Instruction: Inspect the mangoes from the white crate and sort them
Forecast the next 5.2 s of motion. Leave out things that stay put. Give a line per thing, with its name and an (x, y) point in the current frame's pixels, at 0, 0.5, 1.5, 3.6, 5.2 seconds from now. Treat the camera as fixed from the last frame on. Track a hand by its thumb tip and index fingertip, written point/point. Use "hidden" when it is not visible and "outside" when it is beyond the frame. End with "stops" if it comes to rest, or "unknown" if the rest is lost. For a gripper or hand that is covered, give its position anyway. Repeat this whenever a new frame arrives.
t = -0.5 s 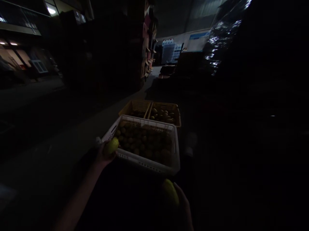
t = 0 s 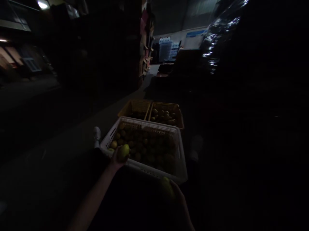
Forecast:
yellow-green mango: (123, 153) (136, 150) (136, 151) (135, 151) (140, 106)
plump yellow-green mango: (167, 189) (154, 155) (151, 154) (152, 155) (149, 160)
left hand: (123, 146)/(126, 146) (134, 144)/(137, 144) (135, 146)/(138, 146) (132, 147)/(138, 145) (140, 111)/(138, 111)
right hand: (169, 184)/(167, 179) (157, 148)/(154, 149) (155, 151)/(151, 150) (157, 151)/(153, 151) (149, 160)/(150, 158)

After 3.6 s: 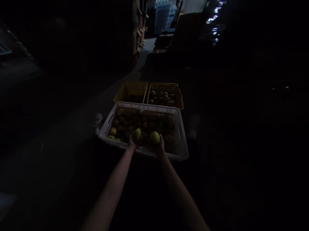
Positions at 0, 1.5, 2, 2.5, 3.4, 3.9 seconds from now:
yellow-green mango: (137, 135) (138, 87) hidden hidden hidden hidden
plump yellow-green mango: (154, 138) (151, 143) (153, 144) hidden hidden hidden
left hand: (134, 132)/(139, 129) (139, 94)/(137, 93) (132, 139)/(132, 143) stops
right hand: (159, 134)/(155, 134) (151, 143)/(152, 141) (151, 143)/(152, 142) (166, 115)/(168, 113) (155, 136)/(157, 134) (161, 141)/(159, 133)

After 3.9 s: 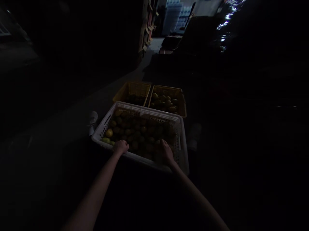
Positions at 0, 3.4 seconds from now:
left hand: (127, 145)/(126, 147) (138, 146)/(134, 137)
right hand: (159, 150)/(158, 140) (147, 146)/(150, 144)

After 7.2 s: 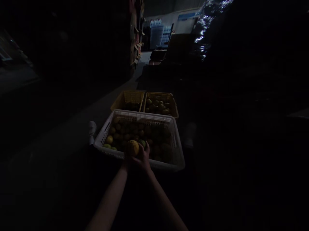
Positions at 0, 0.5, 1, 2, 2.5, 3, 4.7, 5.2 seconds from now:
small green mango: (142, 144) (142, 146) (134, 146) (135, 151) (137, 152) (137, 144) (136, 146) (136, 146)
right hand: (130, 156)/(137, 144) (128, 156)/(137, 146) (155, 145)/(152, 143) (155, 146)/(150, 147) unknown

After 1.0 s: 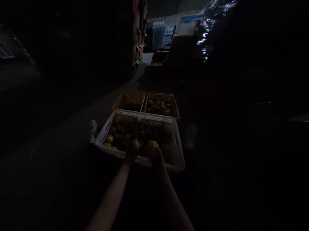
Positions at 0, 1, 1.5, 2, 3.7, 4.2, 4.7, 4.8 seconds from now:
small green mango: (134, 146) (136, 151) (138, 152) (138, 144) stops
left hand: (131, 140)/(137, 139) (133, 143)/(137, 145) (136, 143)/(140, 147) (134, 141)/(141, 141) (133, 141)/(137, 139) (133, 140)/(139, 141) stops

